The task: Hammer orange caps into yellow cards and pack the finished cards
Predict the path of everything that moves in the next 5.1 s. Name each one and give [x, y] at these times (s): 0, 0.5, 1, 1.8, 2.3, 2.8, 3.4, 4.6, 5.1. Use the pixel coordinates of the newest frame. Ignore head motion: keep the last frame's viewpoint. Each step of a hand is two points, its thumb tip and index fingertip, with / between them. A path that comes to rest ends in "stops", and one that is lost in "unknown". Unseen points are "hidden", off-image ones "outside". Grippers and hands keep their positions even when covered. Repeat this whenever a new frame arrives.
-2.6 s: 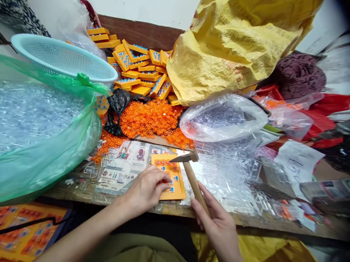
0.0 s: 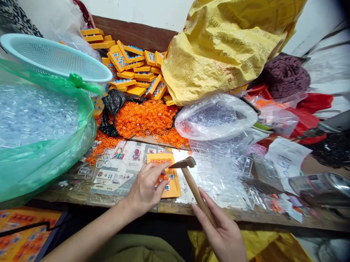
wooden-handled hammer: [196, 194] [198, 201] [202, 183] [202, 185] [182, 208] [182, 209] [180, 203] [182, 200] [182, 200]
yellow plastic card: [165, 173] [165, 173] [165, 173] [165, 173] [165, 173] [165, 173] [161, 174] [162, 198] [164, 196]
small orange cap: hidden hidden hidden [143, 165] [153, 188] [153, 188] hidden [153, 217] [153, 217]
left hand: [165, 180]/[171, 165] [164, 181]/[169, 162] [150, 141]/[153, 139] [141, 168]/[145, 165] [151, 189]/[155, 175] [152, 189]/[155, 173] [162, 164]/[162, 159] [161, 185]/[163, 175] [162, 181]/[162, 173]
right hand: [197, 209]/[198, 190] [204, 225]/[202, 202] [198, 192]/[204, 178] [196, 195]/[203, 181] [192, 235]/[187, 210] [187, 231]/[186, 210] [180, 182]/[176, 173] [175, 186]/[173, 176] [177, 176]/[181, 159]

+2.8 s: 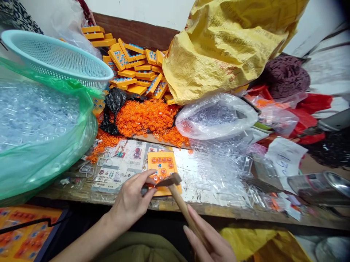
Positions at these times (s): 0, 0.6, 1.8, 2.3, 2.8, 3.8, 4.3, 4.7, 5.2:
yellow plastic card: [164, 172] [161, 171] [164, 195] [165, 193] [165, 186] [162, 176] [161, 167] stops
small orange cap: [154, 186] hidden [155, 214] [155, 214] [155, 214] hidden hidden hidden hidden
left hand: [153, 187]/[156, 171] [163, 162]/[163, 158] [162, 183]/[164, 173] [164, 179]/[163, 171] [160, 183]/[158, 165] [170, 198]/[150, 163] [170, 181]/[153, 159] stops
right hand: [188, 228]/[186, 207] [180, 180]/[176, 171] [176, 183]/[174, 174] [178, 174]/[181, 157] [202, 160]/[196, 154] [179, 193]/[177, 190] [188, 141]/[188, 135] [197, 110]/[200, 107] [180, 171]/[180, 163]

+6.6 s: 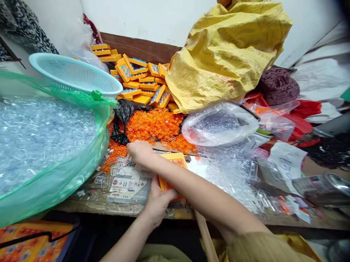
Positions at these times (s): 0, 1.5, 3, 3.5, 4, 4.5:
wooden-handled hammer: [201, 218] [201, 218] [201, 218] [197, 172] [234, 193] [217, 192]
yellow plastic card: [174, 173] [168, 181] [140, 174] stops
yellow plastic card: hidden hidden [162, 93] [169, 89] [191, 181] [192, 183]
left hand: [184, 187]/[166, 164] [159, 172]/[157, 164] [161, 102]/[158, 98] [170, 91]/[166, 87] [192, 200]/[196, 195] [166, 146]/[168, 144]
right hand: [123, 144]/[126, 139] [177, 177]/[186, 158] unknown

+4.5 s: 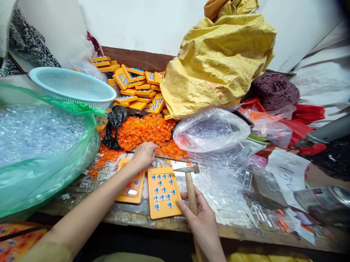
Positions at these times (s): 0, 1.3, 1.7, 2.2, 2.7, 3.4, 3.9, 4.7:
wooden-handled hammer: [192, 199] [171, 187] [172, 189] [164, 207] [191, 191] [173, 185] [181, 189] [189, 198]
left hand: [154, 152]/[158, 149] [151, 177]/[156, 159] [150, 178]/[156, 161] [160, 151]/[163, 152] [159, 163]/[164, 153] [158, 173]/[162, 155] [158, 173]/[160, 155] [163, 161]/[167, 157]
right hand: [178, 198]/[185, 187] [177, 194]/[170, 174] [178, 198]/[172, 178] [166, 210]/[162, 191] [189, 196]/[188, 180] [179, 192]/[174, 176] [181, 192]/[178, 176] [182, 194]/[186, 179]

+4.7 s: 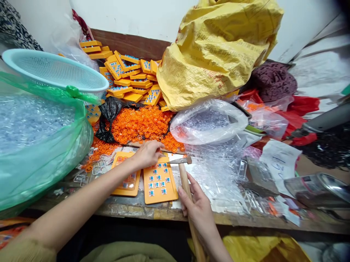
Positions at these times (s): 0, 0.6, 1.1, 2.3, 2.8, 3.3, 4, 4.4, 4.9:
wooden-handled hammer: [186, 189] [177, 177] [194, 185] [184, 179] [184, 184] [188, 187] [189, 194] [186, 191] [205, 196]
left hand: [161, 154]/[164, 149] [160, 166]/[163, 152] [158, 147]/[160, 145] [164, 167]/[169, 151] [163, 152]/[166, 150] [166, 156]/[167, 155] [169, 175]/[170, 171] [169, 174]/[170, 171] [179, 169]/[179, 173]
right hand: [179, 185]/[184, 171] [182, 185]/[176, 166] [190, 183]/[194, 171] [187, 186]/[182, 168] [186, 190]/[182, 172] [185, 189]/[186, 173] [189, 199]/[187, 180] [188, 198]/[183, 180] [197, 192]/[208, 178]

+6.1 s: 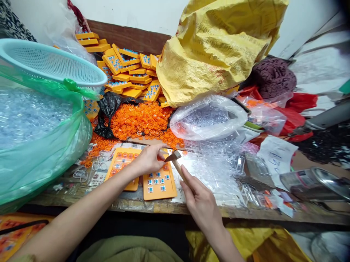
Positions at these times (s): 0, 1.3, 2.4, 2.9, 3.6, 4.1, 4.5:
wooden-handled hammer: [183, 175] [189, 186] [197, 192] [193, 193] [184, 199] [182, 198] [172, 198]
left hand: [164, 164]/[170, 148] [158, 174]/[161, 161] [172, 152]/[175, 153] [157, 165]/[160, 167] [150, 182]/[153, 175] [149, 183]/[152, 168] [148, 182]/[155, 168]
right hand: [184, 182]/[181, 165] [187, 193]/[183, 172] [190, 189]/[199, 175] [188, 192]/[193, 176] [180, 206]/[180, 186] [181, 206]/[179, 186] [177, 207]/[168, 187]

